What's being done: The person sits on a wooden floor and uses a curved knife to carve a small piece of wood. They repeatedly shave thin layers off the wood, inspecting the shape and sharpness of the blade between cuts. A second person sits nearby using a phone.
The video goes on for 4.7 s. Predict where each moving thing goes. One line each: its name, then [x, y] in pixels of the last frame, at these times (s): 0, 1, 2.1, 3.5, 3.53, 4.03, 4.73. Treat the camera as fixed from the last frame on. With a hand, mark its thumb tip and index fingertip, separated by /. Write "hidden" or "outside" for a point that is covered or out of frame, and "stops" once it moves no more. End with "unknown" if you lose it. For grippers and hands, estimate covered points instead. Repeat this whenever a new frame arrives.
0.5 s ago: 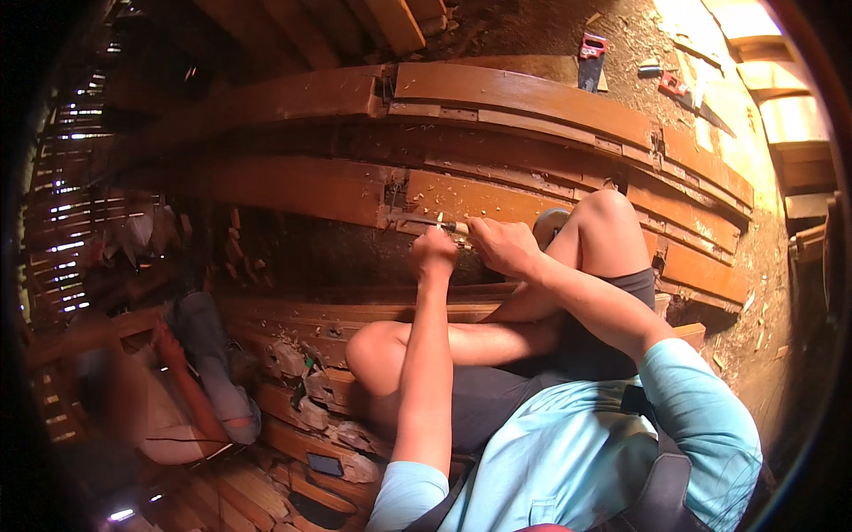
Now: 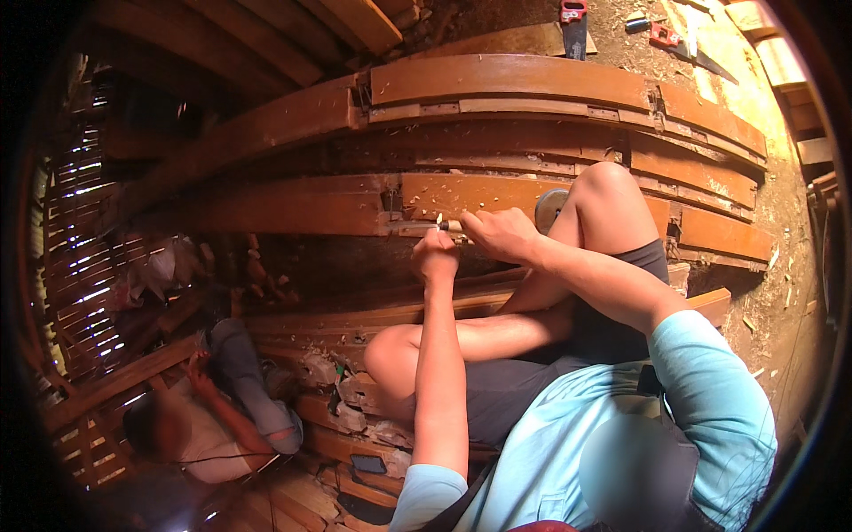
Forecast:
curved knife with wooden handle: [445, 225] [453, 225] [464, 206] [454, 268] [454, 269] [461, 266] [468, 260]
small pale wooden peg: [439, 221] [442, 226] hidden [418, 269] [419, 271] [434, 275] [424, 286]
left hand: [439, 231]/[438, 239] [443, 237]/[441, 245] [486, 270]/[494, 272] [419, 278]/[434, 282] [419, 278]/[434, 281] [435, 285]/[445, 304] [429, 296]/[441, 285]
right hand: [483, 235]/[479, 222] [493, 230]/[491, 222] [489, 254]/[483, 234] [476, 275]/[490, 262] [476, 276]/[489, 263] [483, 259]/[494, 251] [493, 268]/[497, 253]

